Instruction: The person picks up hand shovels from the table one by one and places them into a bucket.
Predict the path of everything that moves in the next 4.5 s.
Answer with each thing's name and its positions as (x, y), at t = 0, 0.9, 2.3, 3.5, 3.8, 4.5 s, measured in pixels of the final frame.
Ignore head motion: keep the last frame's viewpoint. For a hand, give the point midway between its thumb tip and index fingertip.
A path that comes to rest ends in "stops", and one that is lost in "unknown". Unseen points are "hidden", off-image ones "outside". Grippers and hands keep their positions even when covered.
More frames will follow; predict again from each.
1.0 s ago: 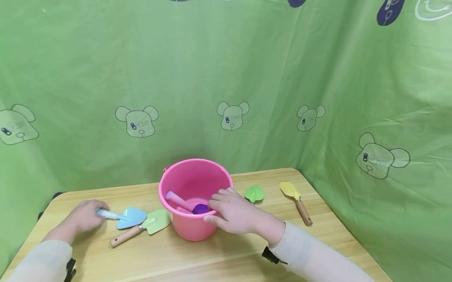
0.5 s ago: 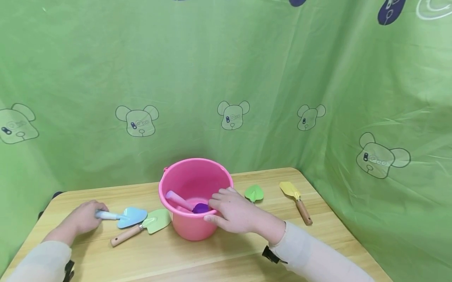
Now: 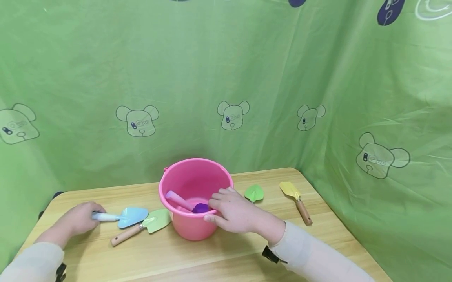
light blue plastic shovel: (124, 218) (121, 215) (123, 203) (132, 177) (136, 167) (144, 156)
left hand: (115, 216) (113, 213) (127, 192) (133, 169) (137, 160) (139, 153)

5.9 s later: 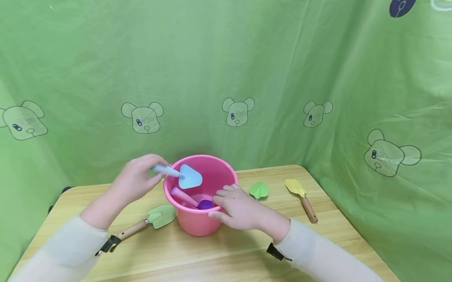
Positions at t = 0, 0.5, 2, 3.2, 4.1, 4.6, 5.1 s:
light blue plastic shovel: (181, 175) (192, 183) (201, 198) (201, 205) stops
left hand: (178, 171) (190, 177) (206, 187) (208, 201) stops

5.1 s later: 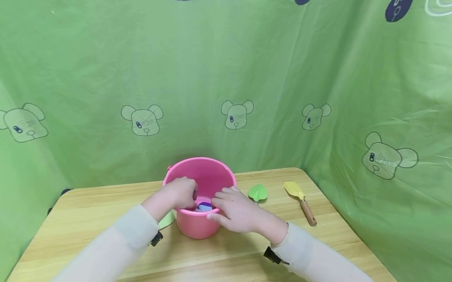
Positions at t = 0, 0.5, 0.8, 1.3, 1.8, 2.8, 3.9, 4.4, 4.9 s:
pale green square shovel with wooden handle: (163, 223) (163, 223) (163, 223) (163, 223) (163, 223) (163, 223) (147, 224) stops
left hand: (207, 202) (211, 192) (210, 189) (207, 183) (191, 182) (155, 205) (151, 229) stops

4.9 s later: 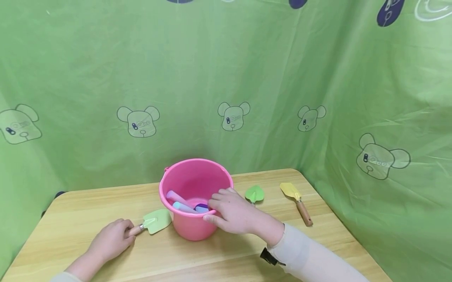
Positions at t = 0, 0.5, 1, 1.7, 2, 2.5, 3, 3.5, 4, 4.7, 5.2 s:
pale green square shovel with wooden handle: (143, 226) (141, 225) (140, 220) (142, 213) (144, 211) (145, 208) (140, 203) (136, 191) (133, 177) (143, 160) (162, 162)
left hand: (147, 232) (146, 230) (145, 225) (146, 215) (148, 211) (149, 205) (147, 199) (143, 188) (140, 176) (149, 161) (169, 163)

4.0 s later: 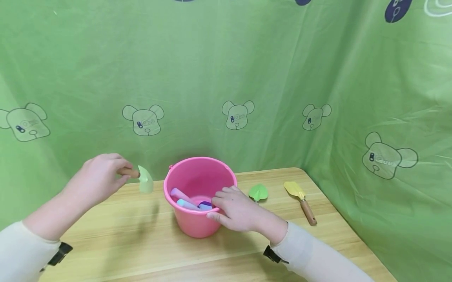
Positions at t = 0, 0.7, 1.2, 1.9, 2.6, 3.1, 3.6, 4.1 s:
pale green square shovel with wooden handle: (138, 175) (148, 158) (168, 160) (185, 171) (193, 182) (199, 184) (203, 184) (207, 185)
left hand: (145, 174) (154, 159) (173, 162) (190, 173) (201, 181) (208, 182) (213, 181) (217, 182)

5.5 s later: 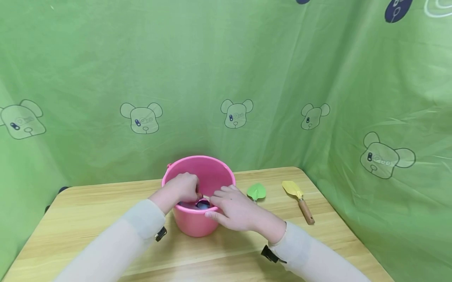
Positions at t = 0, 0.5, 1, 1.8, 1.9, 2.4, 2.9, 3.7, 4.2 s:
left hand: (210, 195) (208, 195) (209, 194) (212, 183) (212, 185) (210, 196) (210, 205) (209, 212) (209, 211)

